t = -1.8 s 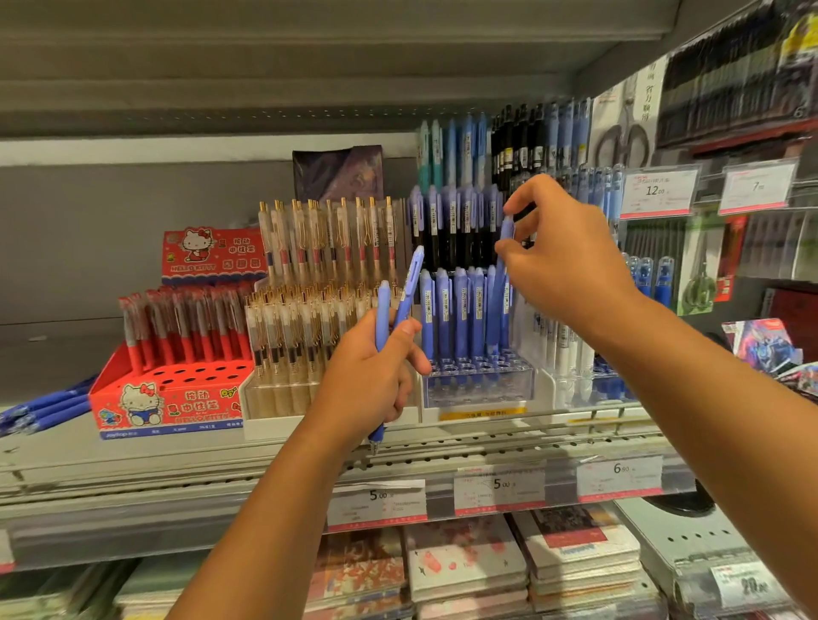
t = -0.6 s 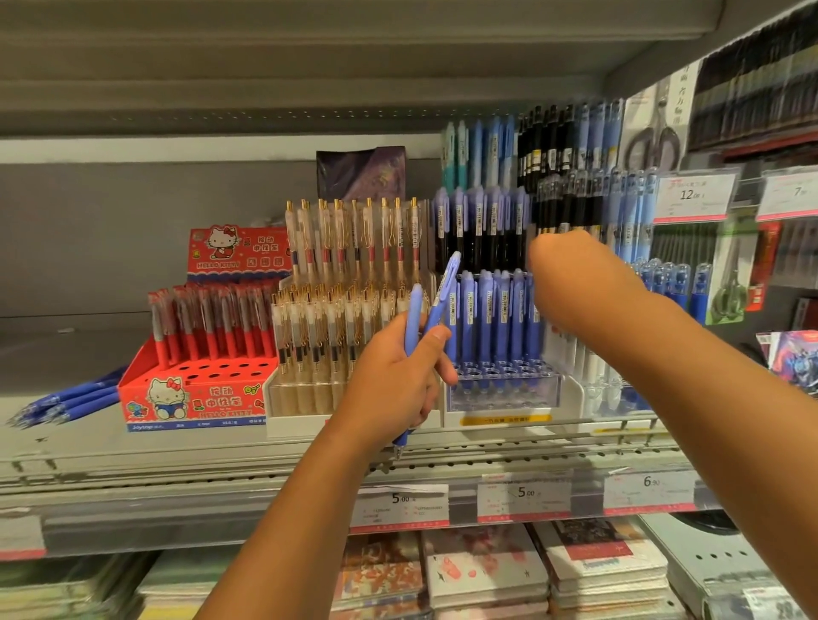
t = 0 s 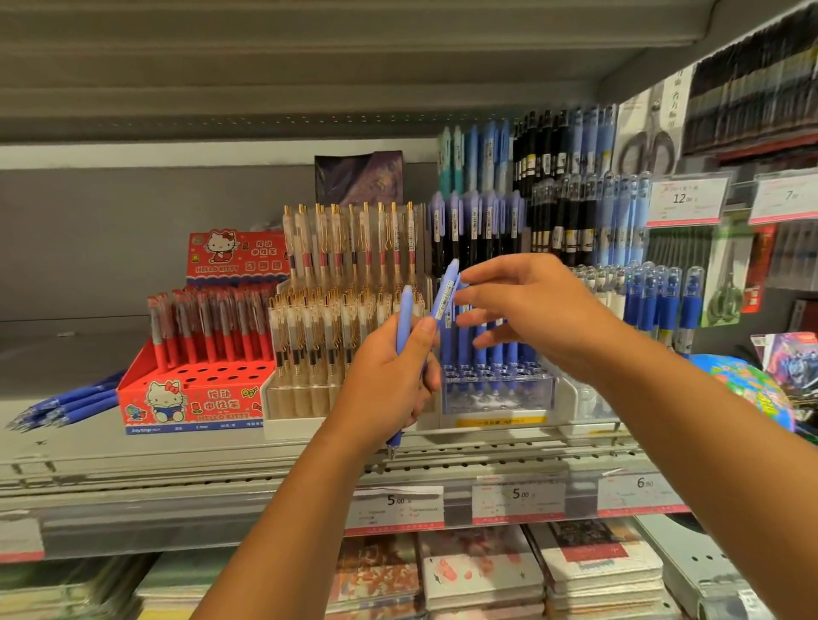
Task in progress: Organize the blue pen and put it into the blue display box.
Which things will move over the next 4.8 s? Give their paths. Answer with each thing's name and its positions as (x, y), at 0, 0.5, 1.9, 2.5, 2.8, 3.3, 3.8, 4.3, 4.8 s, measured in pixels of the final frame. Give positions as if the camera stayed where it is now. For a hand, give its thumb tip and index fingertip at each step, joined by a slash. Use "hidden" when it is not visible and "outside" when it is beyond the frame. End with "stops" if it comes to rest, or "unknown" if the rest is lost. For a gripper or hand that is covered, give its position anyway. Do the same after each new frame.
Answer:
blue pen: (431, 327) (432, 343) (455, 329) (465, 335) (467, 337) hidden hidden hidden hidden
blue pen: (401, 358) (400, 358) (427, 342) (439, 354) (443, 354) (476, 355) (485, 307) (465, 330) (466, 334)
left hand: (430, 316)/(440, 341) (422, 312)/(443, 345) (436, 324)/(436, 312) (448, 342)/(444, 307) (447, 345)/(445, 317) (480, 354)/(480, 320) (459, 323)/(452, 253) stops
right hand: (466, 296)/(460, 284) (449, 301)/(466, 277) (453, 302)/(459, 273) (451, 325)/(460, 309) (469, 306)/(469, 304) (472, 313)/(482, 293) (487, 261)/(502, 247) (458, 300)/(467, 287) (470, 308)/(476, 286)

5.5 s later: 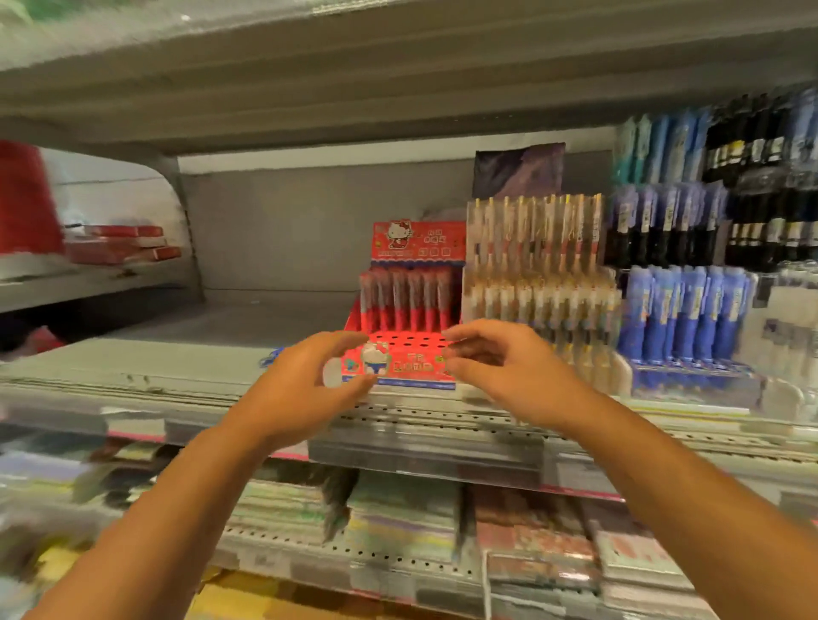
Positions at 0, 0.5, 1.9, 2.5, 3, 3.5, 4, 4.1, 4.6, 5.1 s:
bunch of blue pens: (272, 357) (272, 357) (305, 351) (261, 275) (274, 276) (527, 330) (661, 322) (663, 310) (637, 301) (651, 314)
blue pen: hidden hidden (322, 360) (312, 287) (342, 292) (654, 368) (810, 362) (786, 341) (712, 286) (687, 312)
left hand: (374, 375)/(376, 335) (231, 345)/(237, 330) (294, 353)/(318, 352) (283, 277)/(288, 271) (308, 269)/(315, 259) (612, 336)/(601, 365) (711, 307)/(692, 311) (714, 300)/(693, 319) (676, 293)/(656, 308) (693, 309)/(669, 307)
right hand: (441, 362)/(439, 339) (292, 331)/(300, 315) (319, 348)/(324, 357) (307, 286)/(309, 272) (336, 296)/(339, 268) (653, 333)/(640, 308) outside (793, 322)/outside (711, 283)/(739, 228) (679, 311)/(696, 259)

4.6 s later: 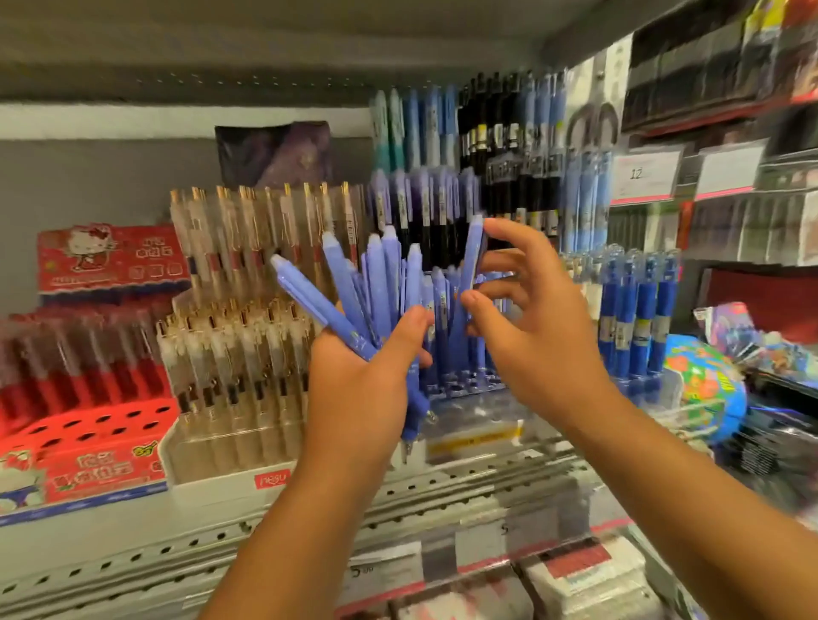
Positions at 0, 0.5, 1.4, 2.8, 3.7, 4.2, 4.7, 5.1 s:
bunch of blue pens: (381, 330) (387, 350) (386, 345) (385, 344) (395, 348) (397, 345) (403, 346) (405, 344)
blue pen: (465, 294) (452, 324) (464, 326) hidden hidden hidden hidden hidden
blue pen: hidden hidden hidden (486, 292) (468, 329) hidden hidden hidden
blue pen: hidden hidden hidden hidden hidden (432, 333) (449, 355) (486, 309)
left hand: (423, 313)/(415, 328) (438, 336)/(425, 328) (422, 332)/(432, 337) (416, 327)/(424, 325) (430, 332)/(440, 324) (435, 336)/(435, 316) (440, 328)/(449, 316) (436, 327)/(443, 333)
right hand: (465, 289)/(479, 222) (445, 322)/(450, 259) (444, 327)/(461, 280) (488, 237)/(499, 207) (471, 306)/(476, 291) (451, 303)/(448, 277) (468, 310)/(481, 278) (505, 253)/(513, 224)

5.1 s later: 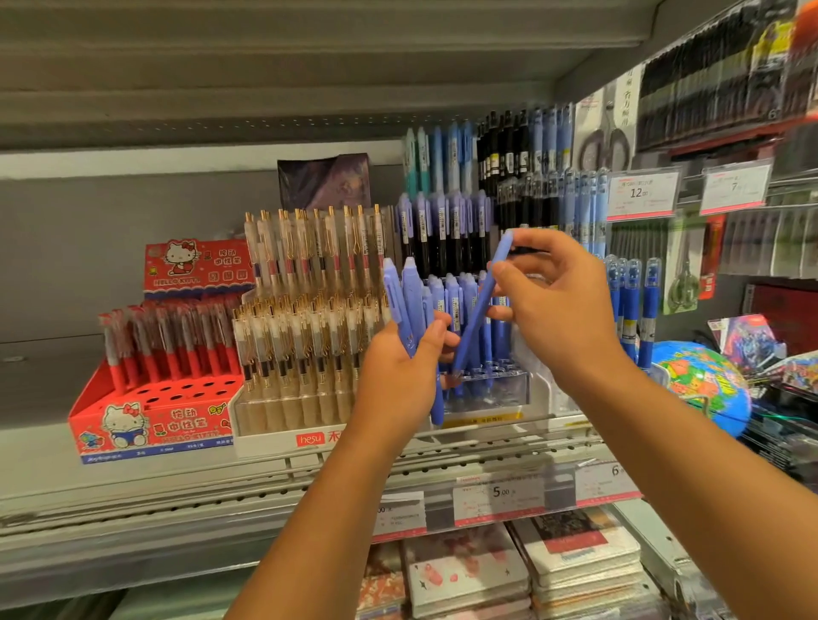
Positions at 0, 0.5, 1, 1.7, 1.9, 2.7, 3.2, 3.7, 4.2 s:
blue pen: (481, 304) (493, 297) (488, 322) (496, 322) hidden hidden hidden hidden hidden
blue pen: hidden hidden hidden hidden hidden (450, 360) (496, 311) (507, 296) (502, 302)
left hand: (442, 319)/(449, 325) (435, 320)/(412, 315) (441, 323)/(416, 307) (443, 323)/(412, 297) (447, 324)/(437, 303) (448, 326)/(461, 311) (443, 318)/(445, 324) stops
right hand: (497, 259)/(501, 236) (489, 257)/(495, 235) (497, 303)/(500, 289) (503, 321)/(498, 275) (484, 300)/(478, 278) (465, 318)/(460, 311) (500, 258)/(509, 240) (498, 248)/(504, 224) (497, 258)/(498, 228)

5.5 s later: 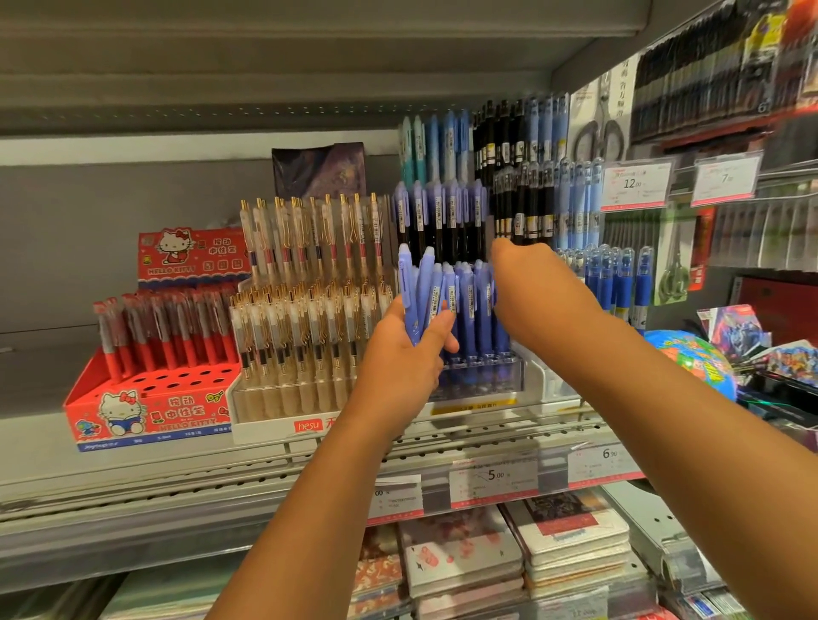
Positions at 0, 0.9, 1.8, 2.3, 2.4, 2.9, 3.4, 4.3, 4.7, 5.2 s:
bunch of blue pens: (421, 317) (384, 315) (375, 321) (375, 322) (374, 323) (375, 322) (390, 328) hidden hidden hidden
blue pen: hidden (421, 323) (438, 300) (429, 316) (426, 318) (430, 324) hidden hidden hidden hidden
blue pen: hidden hidden hidden hidden hidden hidden (404, 330) (462, 294) (447, 304) (433, 319)
blue pen: hidden hidden hidden hidden hidden hidden hidden (374, 327) (391, 335) (391, 335)
left hand: (443, 308)/(429, 297) (410, 303)/(431, 303) (384, 300)/(403, 305) (391, 306)/(399, 292) (391, 306)/(398, 290) (392, 306)/(398, 296) (415, 317)/(421, 296) (383, 320)/(388, 320) (391, 316)/(399, 312) (393, 317)/(399, 309)
right hand: (519, 286)/(501, 269) (439, 287)/(428, 292) (452, 254)/(445, 238) (435, 269)/(427, 260) (429, 274)/(423, 264) (417, 292)/(420, 285) (425, 273)/(428, 263) (475, 251)/(479, 229) (447, 261)/(453, 240) (424, 282)/(419, 255)

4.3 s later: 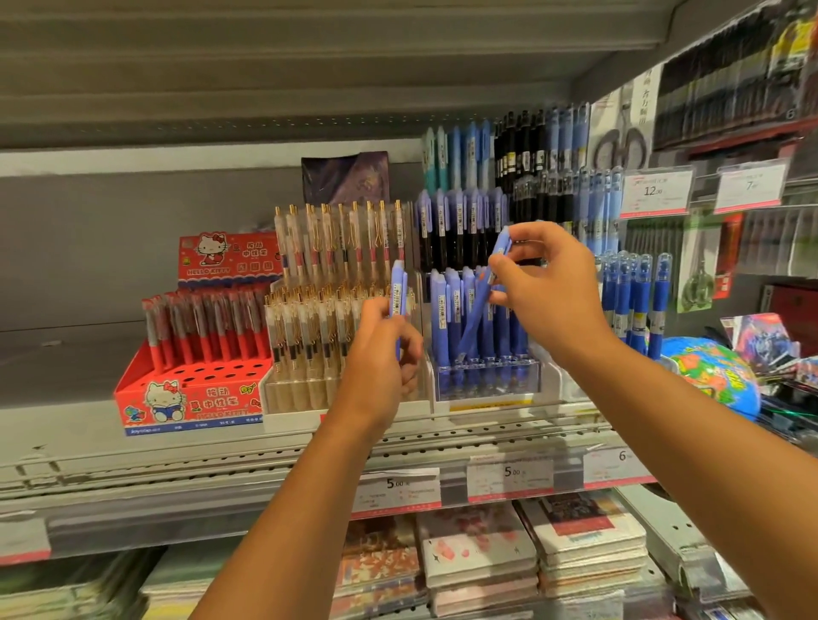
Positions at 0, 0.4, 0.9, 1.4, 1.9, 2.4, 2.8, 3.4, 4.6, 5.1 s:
blue pen: (482, 297) (467, 306) (453, 321) (454, 324) (455, 325) (458, 326) hidden hidden hidden hidden
blue pen: (397, 326) (413, 334) (413, 335) (414, 336) (415, 336) (419, 335) (441, 329) (496, 311) (475, 323) (475, 321)
left hand: (407, 320)/(411, 320) (413, 316)/(421, 313) (415, 317)/(421, 310) (416, 319)/(421, 310) (417, 319)/(424, 311) (419, 318)/(423, 309) (445, 322)/(449, 310) (480, 310)/(470, 267) (474, 337)/(458, 261) (474, 360)/(436, 259)
right hand: (495, 256)/(499, 235) (468, 265)/(474, 245) (446, 285)/(440, 259) (449, 294)/(444, 263) (451, 290)/(447, 256) (457, 299)/(460, 272) (446, 286)/(456, 268) (501, 264)/(512, 244) (471, 299)/(476, 277) (463, 351)/(481, 306)

